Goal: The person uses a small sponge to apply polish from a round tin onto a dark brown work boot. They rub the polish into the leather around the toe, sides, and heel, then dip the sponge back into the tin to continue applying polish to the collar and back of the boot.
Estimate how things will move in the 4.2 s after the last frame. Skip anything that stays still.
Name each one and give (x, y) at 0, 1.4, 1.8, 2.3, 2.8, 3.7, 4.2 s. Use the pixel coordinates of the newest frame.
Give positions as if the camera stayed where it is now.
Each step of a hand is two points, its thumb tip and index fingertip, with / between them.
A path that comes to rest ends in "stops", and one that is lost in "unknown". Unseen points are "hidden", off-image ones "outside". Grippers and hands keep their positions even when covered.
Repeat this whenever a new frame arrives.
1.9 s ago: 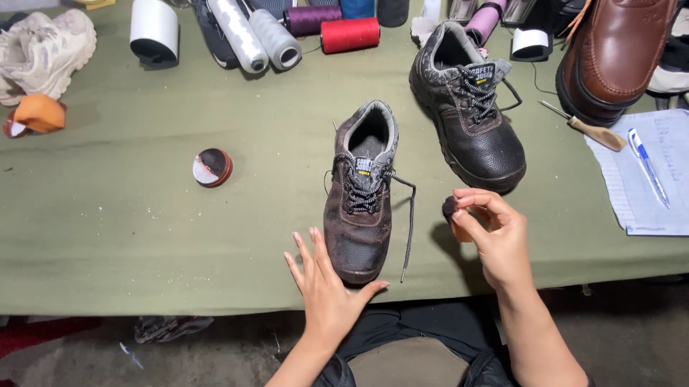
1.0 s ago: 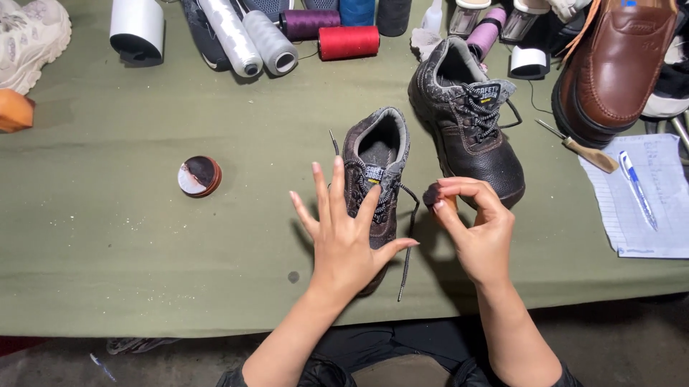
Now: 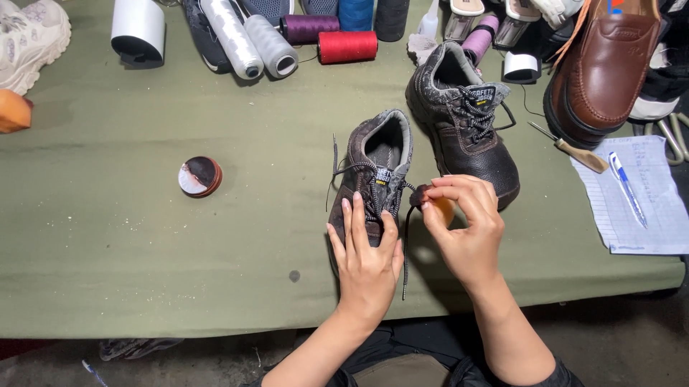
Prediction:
worn dark brown work boot: (374, 196) (401, 194) stops
small orange sponge stained with polish: (432, 204) (479, 192) (490, 181) (486, 180) (478, 190) hidden hidden
left hand: (394, 236)/(387, 217) (433, 232)/(435, 225) (437, 232)/(438, 227) stops
right hand: (428, 198)/(428, 198) (448, 203)/(455, 196) (471, 184)/(473, 184) (469, 184)/(470, 184) (451, 205)/(458, 200) (443, 208)/(452, 207) (447, 197)/(453, 196)

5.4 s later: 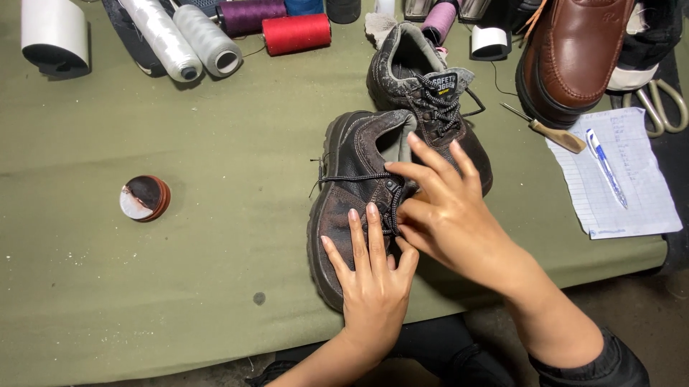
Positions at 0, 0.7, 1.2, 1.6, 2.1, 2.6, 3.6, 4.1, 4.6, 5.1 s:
worn dark brown work boot: (361, 204) (360, 205) (357, 202) (338, 199) (335, 206) (332, 208) (337, 197) stops
small orange sponge stained with polish: hidden hidden (446, 185) (450, 191) (391, 224) (391, 224) (401, 226) (400, 219) (401, 221) (404, 224)
left hand: (389, 247)/(396, 246) (389, 251)/(393, 254) (383, 239)/(385, 255) (368, 254)/(350, 253) (306, 184)/(301, 170) (265, 140)/(259, 145) (328, 254)/(301, 228) (383, 284)/(330, 241) (368, 271)/(313, 235) (370, 275)/(303, 232)
right hand: (400, 227)/(411, 227) (402, 232)/(414, 230) (434, 180)/(437, 180) (460, 173)/(466, 167) (407, 203)/(398, 181) (409, 142)/(418, 149) (400, 227)/(408, 201) (406, 233)/(418, 202) (404, 235)/(414, 205) (401, 236)/(416, 213)

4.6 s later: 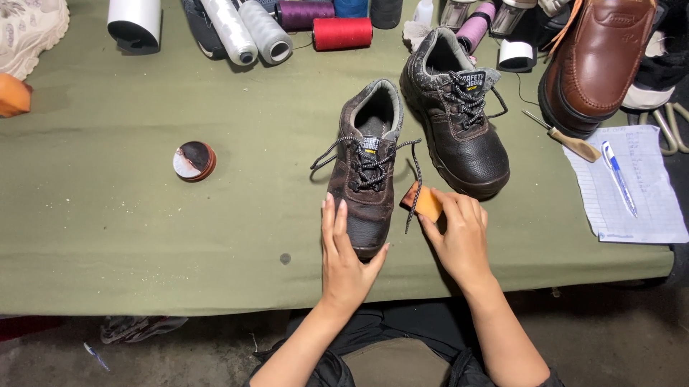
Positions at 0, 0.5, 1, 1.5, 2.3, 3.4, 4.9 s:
small orange sponge stained with polish: (422, 202) (424, 206) (433, 213) (459, 206) (428, 163) (409, 132) (396, 135)
left hand: (386, 245)/(343, 201) (387, 250)/(334, 199) (399, 207)/(391, 175) (425, 145)/(415, 143) (367, 200)/(346, 176) (366, 203)/(346, 168) (361, 203)/(346, 170)
right hand: (421, 220)/(434, 193) (419, 221)/(435, 201) (437, 223)/(441, 206) (464, 216)/(457, 204) (440, 161)/(440, 145) (401, 133)/(405, 128) (382, 142)/(387, 141)

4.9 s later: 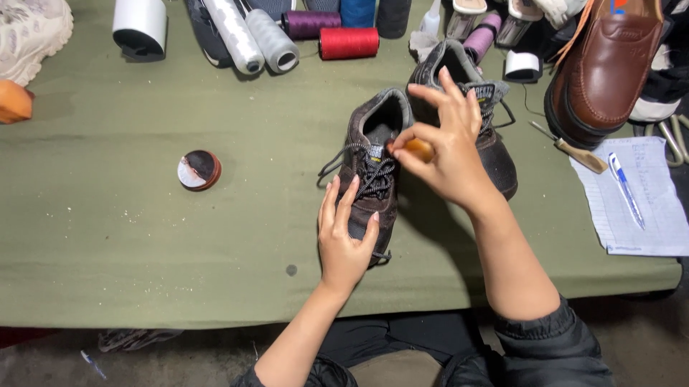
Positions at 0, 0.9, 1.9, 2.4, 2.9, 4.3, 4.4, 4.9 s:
small orange sponge stained with polish: (411, 149) (420, 141) (398, 140) (418, 145) (413, 160) (419, 137) (429, 140) (426, 139)
right hand: (393, 154)/(398, 154) (406, 141)/(412, 141) (392, 147)/(397, 147) (405, 161)/(414, 158) (402, 158)/(406, 158) (398, 153)/(408, 152) (414, 150)/(422, 151) (417, 146)/(423, 145)

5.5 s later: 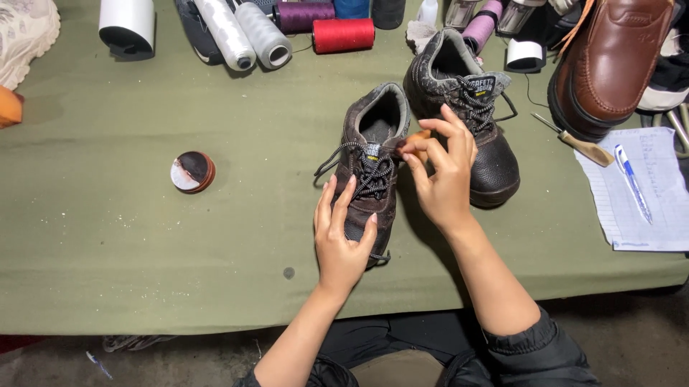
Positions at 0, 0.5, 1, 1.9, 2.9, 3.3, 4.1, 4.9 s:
small orange sponge stained with polish: (415, 145) (414, 137) (448, 145) (413, 144) (415, 134) (415, 151) (436, 189) (454, 225)
left hand: (373, 216)/(354, 180) (372, 215)/(353, 180) (373, 215)/(354, 180) (374, 216)/(353, 180) (373, 216)/(352, 179) (373, 216)/(354, 179) (373, 215)/(352, 178) (393, 206)/(343, 146)
right hand: (403, 152)/(408, 152) (406, 144)/(411, 145) (443, 150)/(448, 149) (407, 143)/(411, 143) (417, 135)/(421, 132) (412, 149)/(414, 147) (440, 183)/(443, 179) (455, 220)/(455, 218)

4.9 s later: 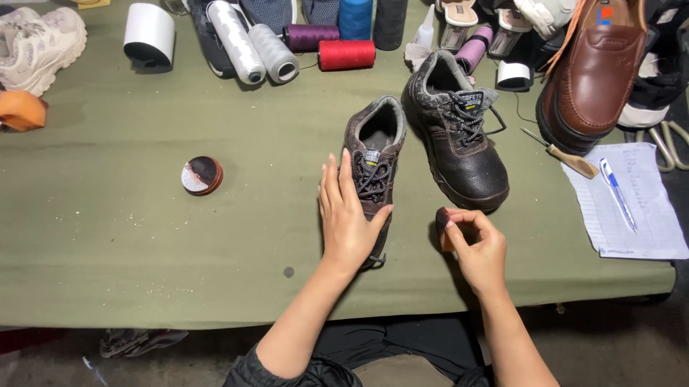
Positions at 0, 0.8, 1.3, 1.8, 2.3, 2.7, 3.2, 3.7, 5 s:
worn dark brown work boot: (369, 183) (357, 173) (344, 158) (344, 161) (345, 161) (346, 161) (350, 162) (362, 172) (353, 152)
small orange sponge stained with polish: (447, 229) (412, 146) (390, 132) (380, 148) (386, 144) (394, 137) (402, 141) hidden (428, 174)
left hand: (389, 211)/(344, 153) (370, 179)/(353, 139) (357, 169)/(341, 131) (360, 170)/(345, 132) (363, 173)/(349, 133) (366, 173)/(351, 132) (368, 173)/(353, 134) (375, 186)/(365, 152) (228, 180)/(177, 145)
right hand: (447, 225)/(448, 222) (412, 143)/(413, 140) (377, 129)/(386, 121) (367, 139)/(373, 140) (376, 139)/(384, 136) (384, 131)/(390, 130) (394, 133)/(400, 131) (455, 137)/(457, 138) (432, 161)/(437, 158)

